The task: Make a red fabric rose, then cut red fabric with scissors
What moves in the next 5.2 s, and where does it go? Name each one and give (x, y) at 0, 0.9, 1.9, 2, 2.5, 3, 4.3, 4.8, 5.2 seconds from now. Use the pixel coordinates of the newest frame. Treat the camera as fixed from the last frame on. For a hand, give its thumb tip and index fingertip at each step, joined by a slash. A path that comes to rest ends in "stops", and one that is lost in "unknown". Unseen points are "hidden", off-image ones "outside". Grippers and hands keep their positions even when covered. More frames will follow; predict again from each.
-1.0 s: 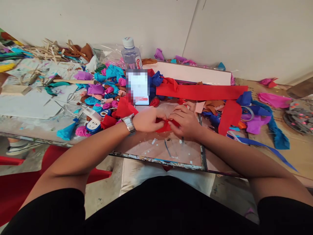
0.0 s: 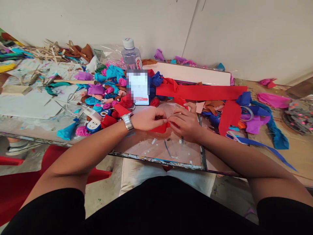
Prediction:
left hand: (165, 122)/(163, 125) (166, 119)/(163, 123) (165, 118)/(163, 121) (165, 117)/(163, 120) (167, 117)/(165, 118) (167, 117)/(164, 118) (166, 121)/(165, 120) (164, 120)/(163, 120) (162, 120)/(162, 120)

